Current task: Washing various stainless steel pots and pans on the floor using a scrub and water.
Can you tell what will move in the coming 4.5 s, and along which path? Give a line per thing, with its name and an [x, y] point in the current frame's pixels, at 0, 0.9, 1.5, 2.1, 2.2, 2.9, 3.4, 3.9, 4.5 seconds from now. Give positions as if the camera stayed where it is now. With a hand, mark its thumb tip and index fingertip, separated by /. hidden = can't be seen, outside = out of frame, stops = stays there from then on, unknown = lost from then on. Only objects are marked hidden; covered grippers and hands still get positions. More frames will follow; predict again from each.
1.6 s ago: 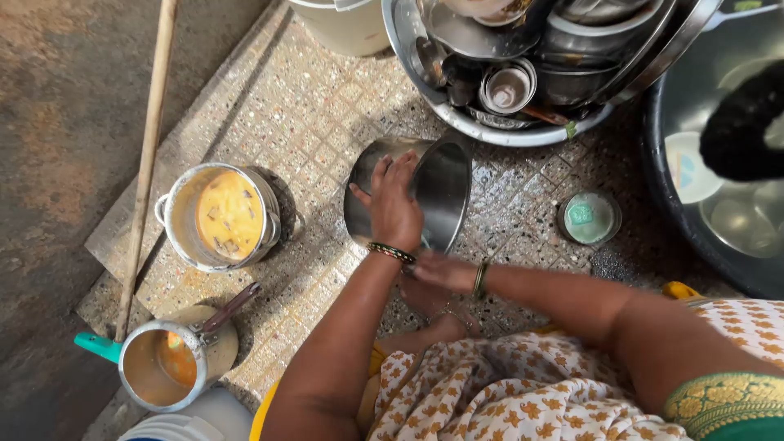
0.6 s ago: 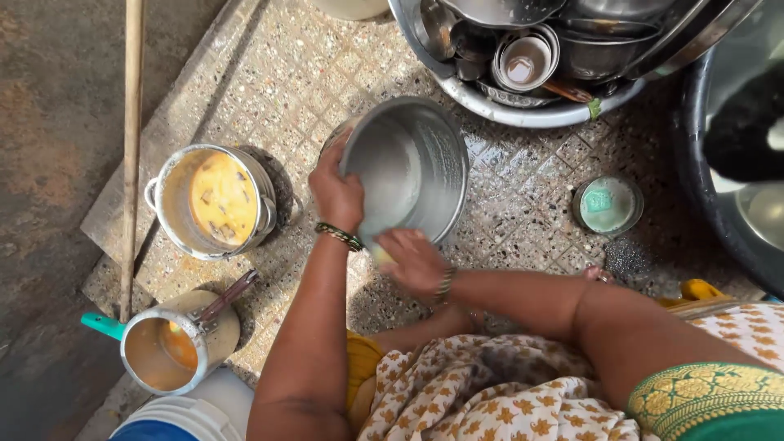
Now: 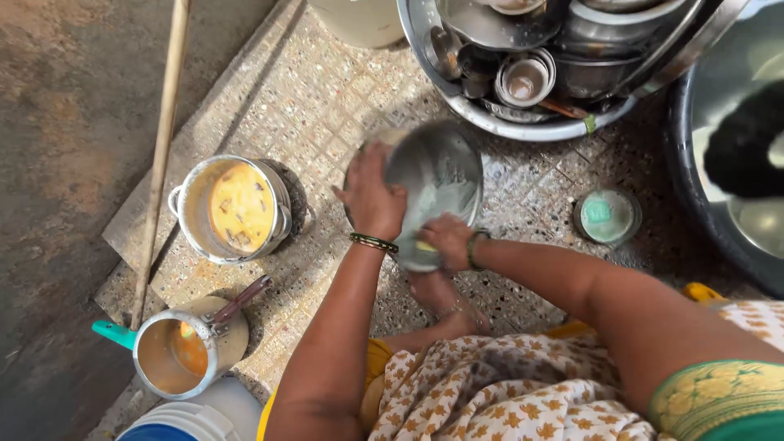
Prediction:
stainless steel pot: [423, 194] [414, 191] [423, 189] [418, 188] [416, 185] [436, 207] [429, 200] [435, 198] [440, 187]
yellow-green scrub pad: [425, 246] [425, 258] [425, 266] [430, 250] [386, 256] [448, 255] hidden hidden [412, 249]
left hand: [391, 191]/[384, 147] [393, 194]/[411, 153] [404, 191]/[424, 154] [386, 185]/[399, 147] [372, 183]/[380, 145] [396, 191]/[397, 147] [414, 195]/[426, 155] [420, 193]/[434, 155] [399, 180]/[405, 139]
right hand: [446, 259]/[413, 233] [446, 200]/[438, 179] [442, 268]/[420, 246] [428, 246]/[424, 241] [394, 250]/[390, 239] [441, 263]/[433, 250] [457, 198]/[447, 178] [457, 191]/[450, 173] [416, 238]/[412, 241]

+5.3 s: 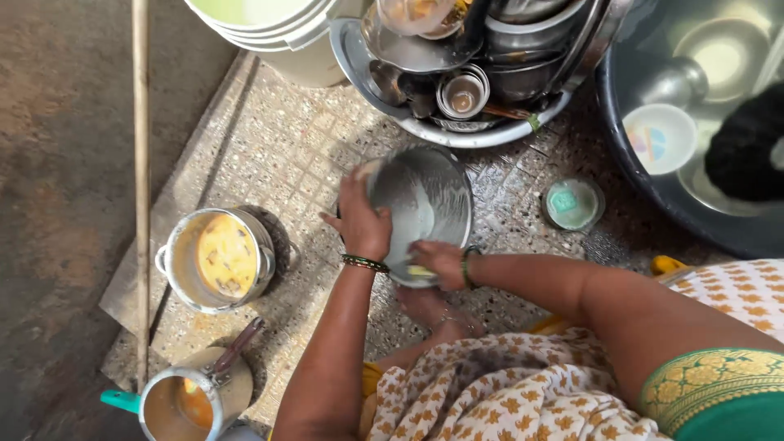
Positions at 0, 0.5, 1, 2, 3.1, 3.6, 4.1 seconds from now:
stainless steel pot: [412, 214] [414, 217] [413, 218] [426, 199] [434, 221] stops
yellow-green scrub pad: [420, 269] hidden hidden [404, 269] [422, 220] [418, 228] [415, 236]
left hand: [377, 213]/[367, 175] [393, 212]/[402, 176] [393, 211]/[403, 178] [388, 213]/[393, 173] stops
right hand: [445, 281]/[409, 258] [445, 213]/[438, 205] [425, 263]/[418, 245] [416, 275]/[402, 249] [404, 275]/[396, 252] [402, 275]/[392, 257] [403, 273]/[398, 246]

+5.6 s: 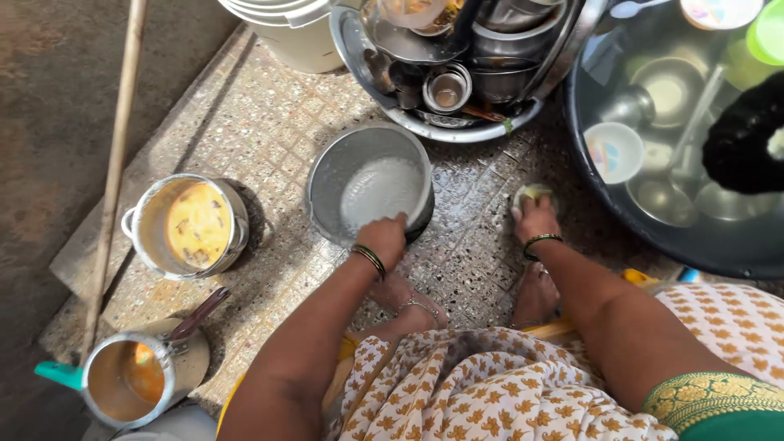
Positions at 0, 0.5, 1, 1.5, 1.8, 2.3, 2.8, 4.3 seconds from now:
stainless steel pot: [370, 190] [356, 199] [341, 194] [341, 191] [342, 195] [345, 203] [348, 193] [345, 202]
yellow-green scrub pad: [532, 196] [521, 201] [342, 222] [337, 236] [350, 140] [308, 150] [320, 201] [322, 237]
left hand: [399, 232]/[400, 224] [328, 181]/[326, 186] [293, 171]/[312, 192] [291, 177]/[306, 186] [294, 182]/[311, 197] [300, 196]/[318, 213] [301, 191]/[322, 216] [295, 182]/[310, 199]
right hand: [518, 211]/[524, 198] [524, 209]/[523, 195] [347, 232]/[336, 214] [345, 244]/[324, 214] [349, 141]/[336, 132] [304, 159]/[316, 147] [335, 243]/[312, 198] [323, 267]/[310, 199]

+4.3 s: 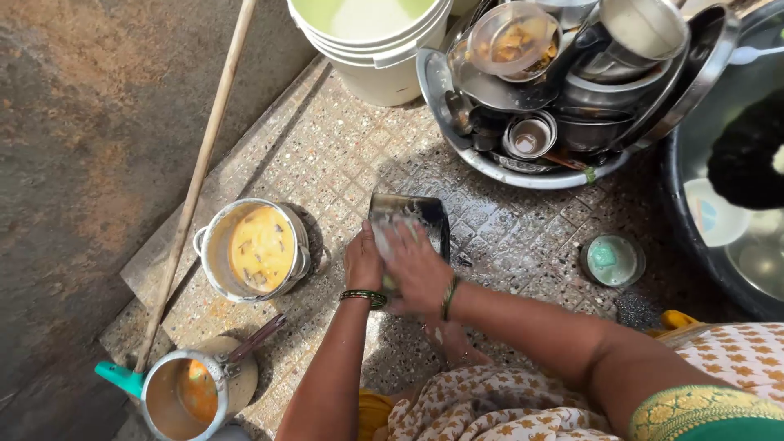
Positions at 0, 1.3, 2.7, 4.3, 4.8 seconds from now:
yellow-green scrub pad: [388, 277] [416, 222] hidden [431, 191] [415, 231]
left hand: [367, 220]/[376, 235] [371, 219]/[380, 238] [377, 226]/[393, 242] [375, 222]/[383, 243] [374, 217]/[383, 242]
right hand: [386, 307]/[381, 239] [398, 248]/[406, 199] [375, 304]/[372, 235] [426, 190]/[423, 184] [409, 237]/[407, 218]

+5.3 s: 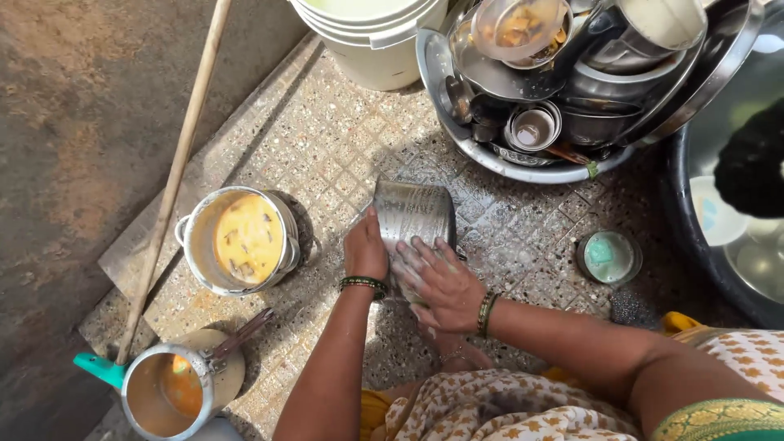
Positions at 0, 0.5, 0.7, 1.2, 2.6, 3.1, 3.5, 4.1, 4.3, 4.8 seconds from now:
stainless steel pot: [414, 233] [410, 236] [425, 210] [419, 247] [414, 241] [413, 237] [416, 225] [421, 218] [423, 212] [414, 236]
yellow-green scrub pad: [409, 287] [406, 216] [412, 231] [403, 185] [423, 182] [424, 177] [411, 284] [405, 239] [402, 236] [393, 178]
left hand: [369, 202]/[379, 224] [367, 205]/[382, 226] [385, 210]/[392, 228] [376, 221]/[387, 233] [369, 216]/[379, 238] [368, 214]/[376, 239] [372, 202]/[381, 229] [380, 213]/[387, 237] [390, 201]/[401, 221] [368, 214]/[375, 230]
right hand: [417, 298]/[398, 255] [397, 219]/[409, 191] [411, 258]/[403, 201] [389, 212]/[394, 179] [405, 193]/[421, 188] [409, 191]/[415, 177] [413, 300]/[400, 246] [403, 277]/[399, 207] [403, 279]/[401, 206] [383, 222]/[388, 171]

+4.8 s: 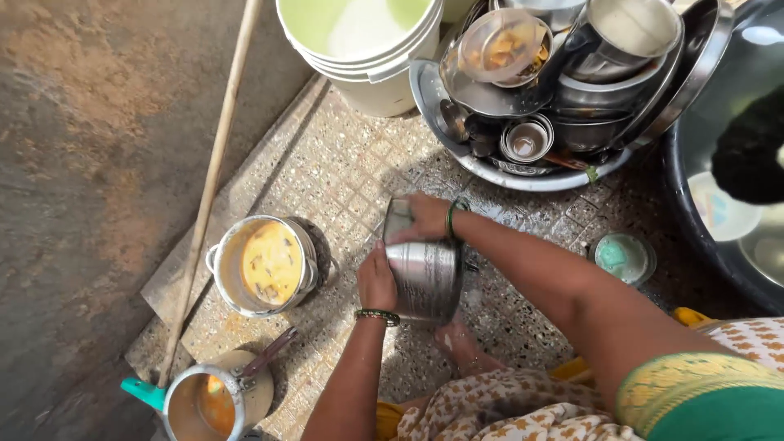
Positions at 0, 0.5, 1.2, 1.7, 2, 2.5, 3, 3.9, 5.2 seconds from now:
stainless steel pot: [424, 262] [429, 261] [430, 266] [425, 255] [431, 272] [431, 253] [427, 250] [438, 252] [440, 259]
yellow-green scrub pad: [402, 208] [432, 206] [425, 249] [419, 283] [424, 271] [432, 250] [411, 267] [423, 302] [427, 248]
left hand: [378, 243]/[387, 258] [383, 241]/[390, 258] [383, 243]/[391, 260] [388, 232]/[403, 248] [387, 249]/[396, 264] [392, 225]/[404, 252] [388, 232]/[398, 252] [397, 220]/[403, 245] [401, 222]/[405, 246]
right hand: [394, 250]/[397, 202] [420, 222]/[426, 205] [418, 209]/[428, 212] [422, 329]/[396, 287] [406, 225]/[419, 208] [422, 292]/[423, 230] [409, 294]/[410, 234] [426, 328]/[417, 262] [418, 291]/[427, 222]

